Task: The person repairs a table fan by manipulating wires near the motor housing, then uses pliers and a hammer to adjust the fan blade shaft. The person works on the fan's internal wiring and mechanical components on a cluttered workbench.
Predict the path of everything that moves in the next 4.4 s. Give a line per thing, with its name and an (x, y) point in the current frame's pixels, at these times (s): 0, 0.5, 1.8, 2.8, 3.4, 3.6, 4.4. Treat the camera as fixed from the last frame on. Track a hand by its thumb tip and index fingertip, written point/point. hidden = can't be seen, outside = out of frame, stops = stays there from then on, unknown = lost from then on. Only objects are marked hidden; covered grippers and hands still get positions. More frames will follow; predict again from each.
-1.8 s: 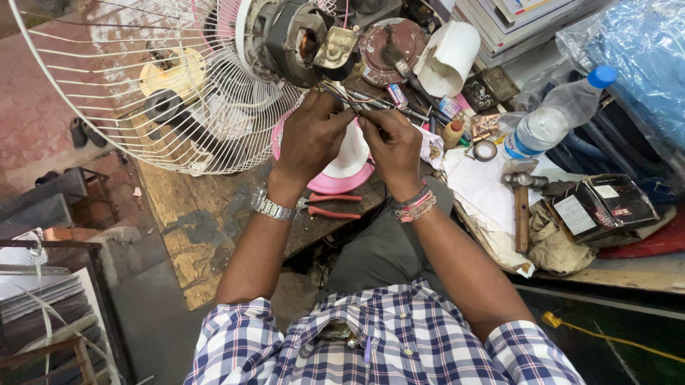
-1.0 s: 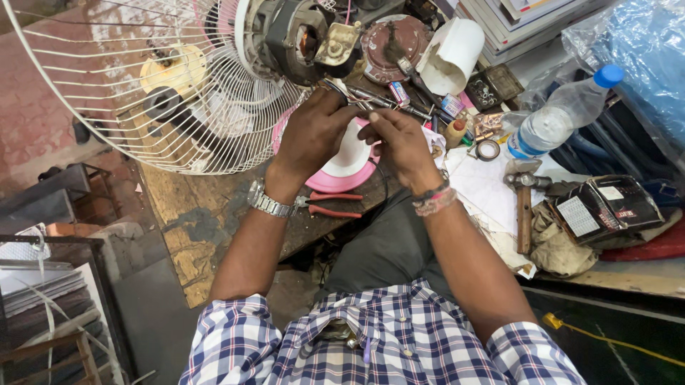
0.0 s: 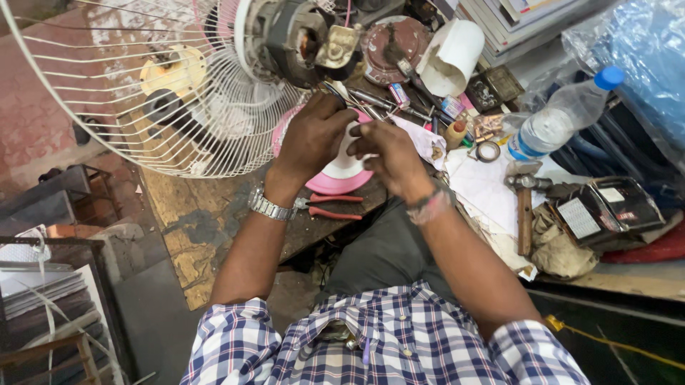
right hand: (355, 142)/(356, 132) (362, 125)/(364, 122) (372, 124)/(378, 127) (369, 135)/(373, 121) (369, 135)/(378, 119) (367, 123)/(373, 122) (370, 125)/(369, 134)

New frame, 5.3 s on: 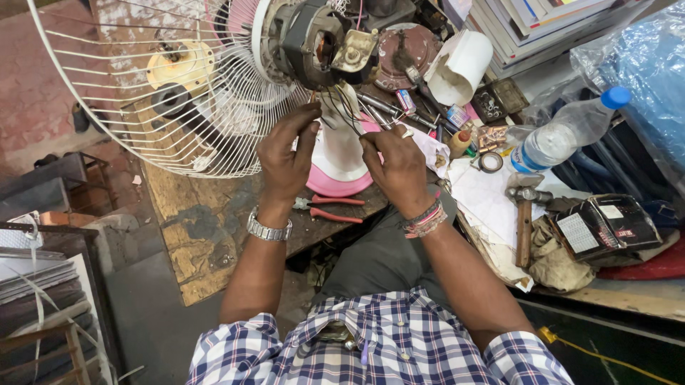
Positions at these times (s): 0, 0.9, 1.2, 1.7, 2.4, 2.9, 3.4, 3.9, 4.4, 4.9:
bundle of thin fan wires: (340, 108) (333, 108) (331, 107) (335, 107) (347, 104) (357, 102) (357, 101) (352, 99) stops
left hand: (317, 122)/(316, 111) (299, 113)/(304, 101) (315, 126)/(318, 109) (321, 116)/(319, 104) (341, 126)/(350, 112) (356, 123)/(362, 114) (356, 126)/(364, 112) stops
right hand: (363, 145)/(366, 142) (330, 140)/(336, 123) (345, 129)/(346, 119) (378, 123)/(376, 117) (388, 113)/(394, 109) (375, 121)/(373, 114) (377, 125)/(378, 116) (377, 124)/(380, 114) (371, 141)/(386, 121) (381, 125)/(370, 140)

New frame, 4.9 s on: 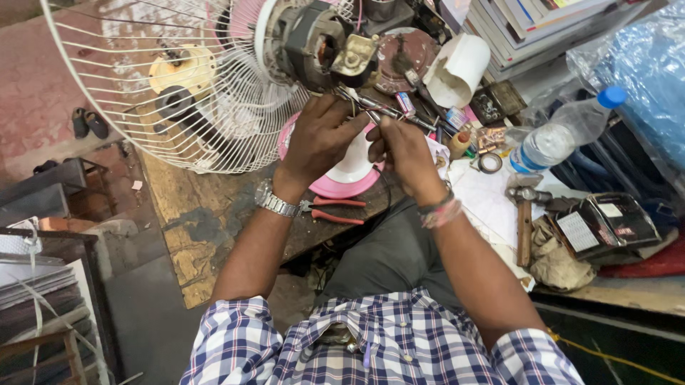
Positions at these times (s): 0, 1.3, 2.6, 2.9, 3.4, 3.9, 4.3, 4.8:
bundle of thin fan wires: (351, 99) (353, 108) (346, 121) (343, 113) (338, 110) (342, 108) (342, 111) (327, 110)
left hand: (354, 127)/(368, 112) (350, 137)/(364, 124) (344, 134)/(349, 132) (318, 138)/(316, 136) (301, 141)/(294, 128) (309, 140)/(312, 124) (334, 131)/(338, 116) (316, 127)/(306, 106)
right hand: (381, 125)/(370, 140) (370, 139)/(375, 132) (366, 149)/(363, 154) (381, 140)/(387, 123) (403, 107)/(408, 105) (407, 106)/(402, 104) (372, 126)/(373, 117) (333, 127)/(335, 115)

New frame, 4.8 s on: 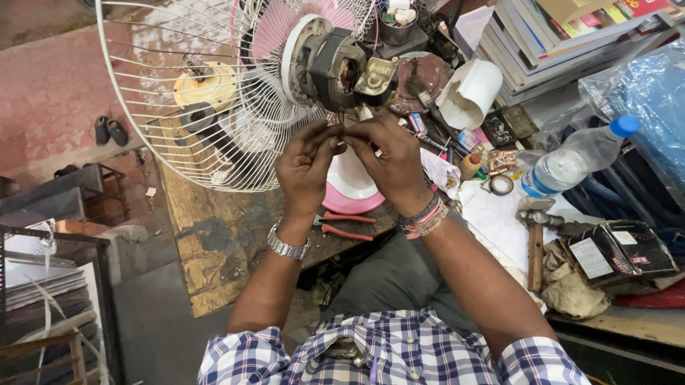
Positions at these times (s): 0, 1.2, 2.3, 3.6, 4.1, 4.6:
bundle of thin fan wires: (344, 124) (356, 121) (364, 120) stops
left hand: (332, 139)/(324, 120) (367, 142)/(351, 120) (362, 137)/(366, 126) stops
right hand: (350, 141)/(352, 129) (367, 140)/(369, 133) (399, 116)/(385, 150) (386, 145)/(384, 134) (377, 142)/(378, 135) (380, 134)/(373, 151)

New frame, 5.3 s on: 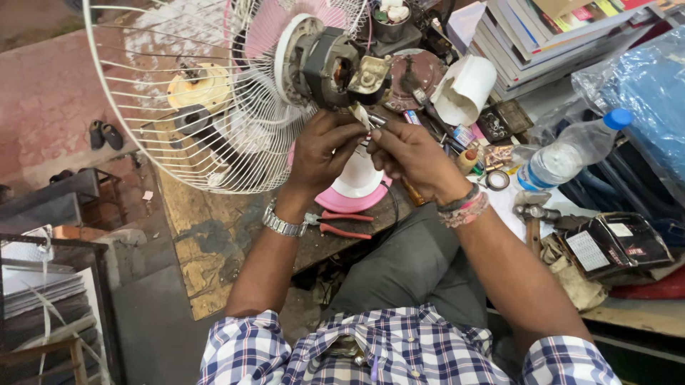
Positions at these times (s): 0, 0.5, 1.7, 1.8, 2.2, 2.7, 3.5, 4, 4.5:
bundle of thin fan wires: (362, 120) (350, 131) (344, 128) (341, 130) (336, 132) (333, 133) (357, 127) (352, 132) (343, 131)
left hand: (359, 139)/(363, 127) (341, 135)/(337, 128) (329, 144)/(319, 134) (326, 144)/(317, 136) (310, 140)/(308, 133) (309, 141)/(307, 135) (395, 153)/(384, 129) (366, 147)/(371, 134) (355, 150)/(354, 136)
right hand: (375, 131)/(371, 149) (408, 135)/(409, 120) (385, 129)/(383, 124) (384, 129)/(383, 126) (379, 136)/(380, 120) (353, 155)/(349, 114) (387, 125)/(383, 116) (386, 144)/(391, 136) (360, 159)/(363, 138)

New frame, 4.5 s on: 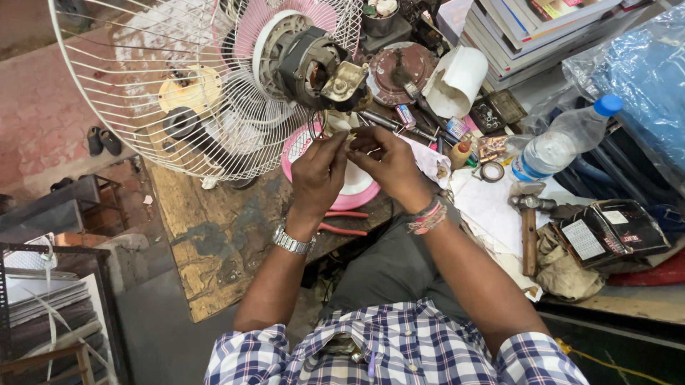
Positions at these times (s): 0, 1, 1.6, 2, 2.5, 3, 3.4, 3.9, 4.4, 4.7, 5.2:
left hand: (346, 146)/(345, 132) (344, 147)/(343, 136) (344, 143)/(341, 135) (346, 147)/(345, 136) (350, 151)/(350, 138) (353, 153)/(355, 138) (353, 153)/(357, 139) (348, 155)/(359, 135) (351, 159)/(361, 139) (348, 158)/(358, 138) (335, 163)/(335, 145)
right hand: (353, 155)/(355, 134) (362, 140)/(360, 124) (361, 139)/(365, 132) (365, 152)/(371, 147) (370, 147)/(367, 137) (375, 146)/(373, 139) (367, 143)/(370, 135) (371, 143)/(369, 139) (373, 146)/(373, 141) (371, 142)/(377, 144) (371, 134)/(382, 133)

